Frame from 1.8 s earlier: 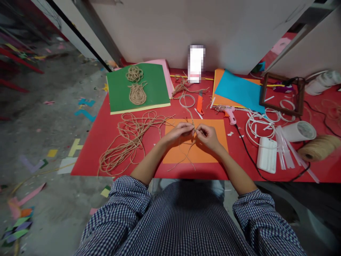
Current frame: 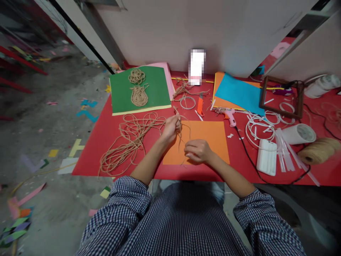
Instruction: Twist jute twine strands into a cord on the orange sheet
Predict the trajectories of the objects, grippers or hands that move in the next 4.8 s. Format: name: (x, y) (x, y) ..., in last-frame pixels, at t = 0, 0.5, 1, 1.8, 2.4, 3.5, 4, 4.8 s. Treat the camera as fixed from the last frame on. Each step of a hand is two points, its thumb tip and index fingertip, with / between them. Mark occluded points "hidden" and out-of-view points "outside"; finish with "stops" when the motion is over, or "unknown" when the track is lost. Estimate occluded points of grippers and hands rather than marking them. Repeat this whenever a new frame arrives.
jute twine strands, partly twisted into a cord: (179, 128) (194, 130) (194, 133) (193, 134) (194, 130) (198, 130) (195, 129) (194, 130)
left hand: (181, 112)/(179, 121) (195, 129)/(191, 134) (194, 132)/(194, 137) (193, 133)/(192, 138) (193, 131)/(194, 132) (189, 124)/(191, 122) (197, 131)/(198, 129) (195, 132)/(193, 134)
right hand: (185, 153)/(186, 153) (196, 129)/(198, 127) unknown

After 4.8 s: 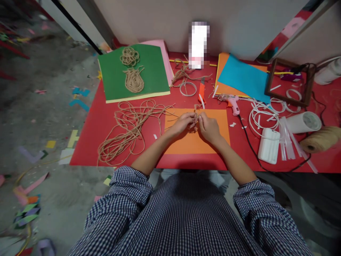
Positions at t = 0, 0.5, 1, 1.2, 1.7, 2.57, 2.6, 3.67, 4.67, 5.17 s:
jute twine strands, partly twisted into a cord: (196, 119) (195, 118) (189, 117) (187, 116) (193, 115) (197, 118) (197, 118) (197, 119) (197, 118) (204, 120)
left hand: (197, 120)/(195, 122) (200, 115)/(195, 123) (192, 105)/(192, 114) (188, 102)/(187, 113) (193, 108)/(192, 117) (196, 112)/(193, 122) (196, 112)/(193, 122) (197, 117)/(195, 122) (197, 120)/(194, 124) (193, 114)/(188, 120)
right hand: (199, 117)/(198, 120) (199, 118)/(198, 119) (182, 141)/(185, 141) (182, 149)/(181, 145) (204, 115)/(201, 113) (202, 113)/(201, 118) (202, 113)/(201, 118) (198, 119)/(197, 124) (200, 114)/(198, 120) (210, 110)/(213, 113)

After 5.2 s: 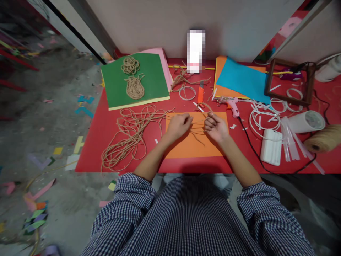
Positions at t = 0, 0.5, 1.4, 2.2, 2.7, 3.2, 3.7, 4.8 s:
jute twine strands, partly twisted into a cord: (204, 124) (204, 121) (196, 122) (195, 124) (195, 125) (197, 124) (192, 119) (196, 119)
left hand: (192, 118)/(188, 124) (187, 111)/(190, 113) (196, 119)/(195, 123) (198, 121)/(194, 129) (196, 121)/(193, 130) (198, 123)/(192, 131) (192, 111)/(192, 119) (196, 115)/(198, 116)
right hand: (209, 113)/(212, 116) (209, 112)/(208, 120) (200, 118)/(202, 125) (198, 127)/(199, 129) (198, 126)/(199, 128) (198, 127)/(198, 130) (192, 133)/(191, 132) unknown

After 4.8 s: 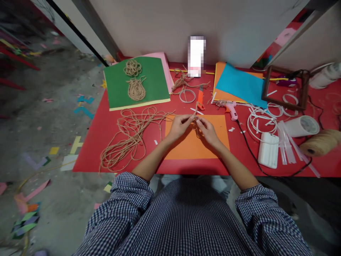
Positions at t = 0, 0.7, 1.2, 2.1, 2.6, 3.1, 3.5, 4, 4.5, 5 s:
left hand: (195, 117)/(198, 118) (196, 122)/(195, 128) (198, 122)/(194, 129) (197, 123)/(191, 131) (192, 114)/(191, 123) (195, 120)/(192, 125) (194, 125)/(194, 129) stops

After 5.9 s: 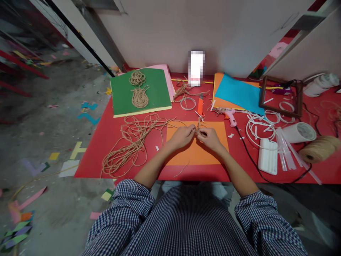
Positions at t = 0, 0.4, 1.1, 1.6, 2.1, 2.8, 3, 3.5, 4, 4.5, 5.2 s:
jute twine strands, partly twisted into a cord: (197, 131) (197, 132) (206, 128) (202, 127) (195, 127) (198, 131) (198, 130) (197, 131) (196, 130) (196, 131) (187, 130)
left hand: (194, 130)/(195, 133) (198, 133)/(199, 133) (184, 118)/(181, 125) (184, 118)/(186, 122) (198, 127)/(195, 135) (197, 128)/(193, 136) (197, 128)/(194, 138) (198, 131)/(193, 137) (197, 130)/(191, 137) (200, 129)/(196, 137) (187, 117)/(187, 124)
right hand: (198, 134)/(202, 139) (198, 131)/(197, 135) (214, 119)/(215, 126) (205, 124)/(205, 132) (196, 133)/(197, 138) (198, 132)/(201, 138) (198, 131)/(199, 138) (198, 132)/(202, 138) (199, 132)/(202, 137) (199, 131)/(200, 135) (185, 147)/(188, 148)

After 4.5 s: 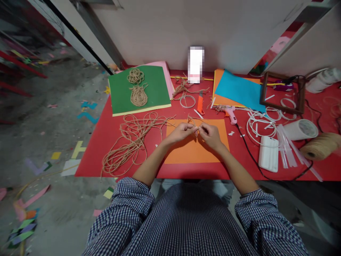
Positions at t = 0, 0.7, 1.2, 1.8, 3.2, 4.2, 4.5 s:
jute twine strands, partly twisted into a cord: (196, 129) (186, 128) (179, 127) (196, 126) (194, 128) (201, 126) (212, 123)
left hand: (200, 127)/(196, 135) (187, 114)/(187, 122) (176, 109)/(178, 118) (198, 129)/(197, 134) (198, 132)/(197, 132) (188, 121)/(185, 126) (172, 109)/(174, 112)
right hand: (199, 129)/(200, 133) (185, 145)/(188, 146) (190, 153)/(185, 146) (198, 126)/(197, 129) (197, 130)/(195, 130) (206, 120)/(207, 124) (221, 114)/(221, 122)

